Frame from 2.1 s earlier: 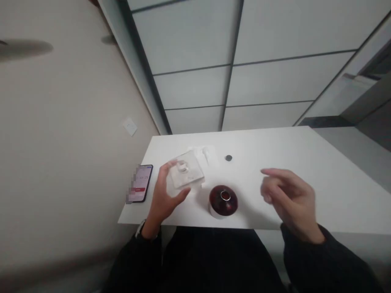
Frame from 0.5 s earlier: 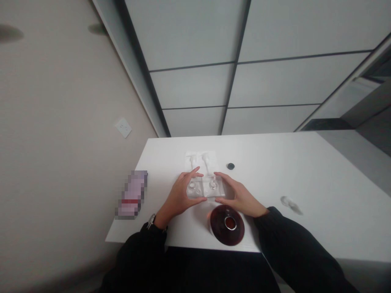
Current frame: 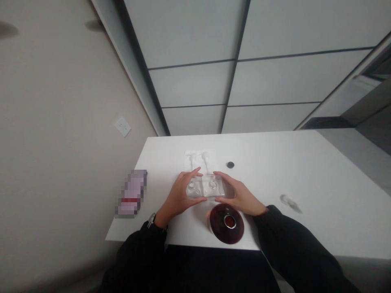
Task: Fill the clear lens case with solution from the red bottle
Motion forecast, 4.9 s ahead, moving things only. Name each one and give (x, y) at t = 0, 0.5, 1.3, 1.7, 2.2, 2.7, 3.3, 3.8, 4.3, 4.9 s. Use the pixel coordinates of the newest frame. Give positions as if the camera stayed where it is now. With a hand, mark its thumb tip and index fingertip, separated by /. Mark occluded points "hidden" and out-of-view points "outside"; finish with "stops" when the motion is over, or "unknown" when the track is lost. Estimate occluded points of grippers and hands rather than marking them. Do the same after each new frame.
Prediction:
dark red bottle: (226, 223) (226, 223) (226, 223) (226, 223) (226, 223) (226, 223) (231, 224) (248, 193) (242, 185) (239, 184)

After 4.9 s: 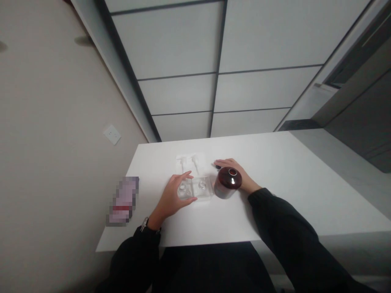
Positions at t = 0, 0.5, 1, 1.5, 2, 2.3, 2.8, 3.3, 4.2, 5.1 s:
small black bottle cap: (218, 167) (243, 158) (230, 173) (230, 173) (232, 173) (231, 173) (231, 173) stops
white pump dispenser top: (183, 161) (183, 161) (183, 161) (183, 161) (183, 161) (183, 161) (183, 161) (183, 161) (169, 152) (181, 174)
left hand: (194, 197)/(191, 172) (194, 197)/(191, 172) (194, 197)/(190, 170) (194, 197)/(190, 170) (194, 197)/(190, 171) (194, 197)/(190, 171) (184, 194)/(173, 162) (181, 161)/(180, 153) (169, 153)/(167, 144) (181, 179)/(178, 160)
right hand: (218, 173)/(214, 165) (240, 163)/(243, 155) (228, 175)/(228, 171) (227, 176)/(231, 174) (225, 176)/(229, 170) (226, 175)/(223, 170) (227, 177)/(225, 165) (228, 141)/(225, 143) (224, 147)/(223, 149) (224, 147)/(224, 149)

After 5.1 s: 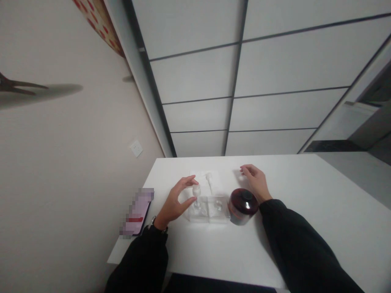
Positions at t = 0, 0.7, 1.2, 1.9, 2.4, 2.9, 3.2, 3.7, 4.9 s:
white pump dispenser top: (196, 190) (197, 201) (197, 202) (197, 202) (197, 202) (197, 201) stops
left hand: (195, 196)/(194, 177) (201, 211)/(202, 182) (199, 208)/(199, 178) (201, 212)/(201, 179) (199, 208)/(200, 179) stops

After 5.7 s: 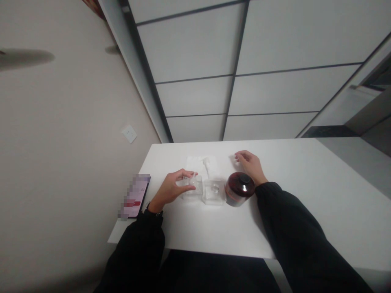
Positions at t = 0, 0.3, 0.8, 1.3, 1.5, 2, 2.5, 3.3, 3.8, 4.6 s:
white pump dispenser top: (188, 181) (187, 180) (186, 179) (191, 184) (192, 186) (191, 187) (192, 187) (190, 185) (188, 153) hidden
left hand: (198, 188)/(191, 180) (195, 185)/(194, 178) (196, 185)/(196, 177) (199, 191)/(194, 186) (200, 207)/(200, 183) (198, 204)/(198, 183) (198, 204)/(198, 185) (196, 191)/(196, 184) (189, 152)/(187, 145) unknown

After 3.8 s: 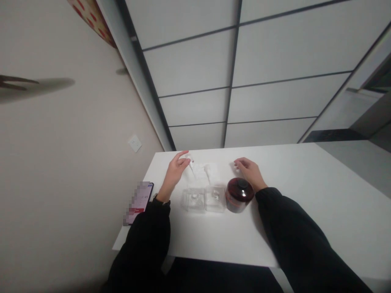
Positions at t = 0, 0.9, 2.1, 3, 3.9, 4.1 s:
dark red bottle: (239, 195) (239, 195) (255, 216) hidden (252, 251) (256, 250)
white pump dispenser top: (189, 160) hidden (196, 171) stops
right hand: (235, 161)/(235, 164) (235, 161)/(236, 164) (242, 224)/(249, 196) unknown

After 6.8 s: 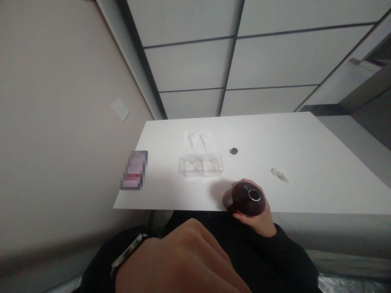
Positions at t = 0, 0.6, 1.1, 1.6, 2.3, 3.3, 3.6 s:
clear square container: (192, 165) (192, 165) (188, 178) (203, 190) (209, 188) stops
dark red bottle: (244, 200) (244, 199) (245, 197) (249, 194) (240, 186) (234, 183) (233, 182)
right hand: (231, 211)/(242, 182) (230, 209)/(245, 182) (232, 208)/(247, 184) (237, 206)/(252, 180) (235, 195)/(241, 173) (239, 183)/(231, 169) (240, 182)/(231, 170)

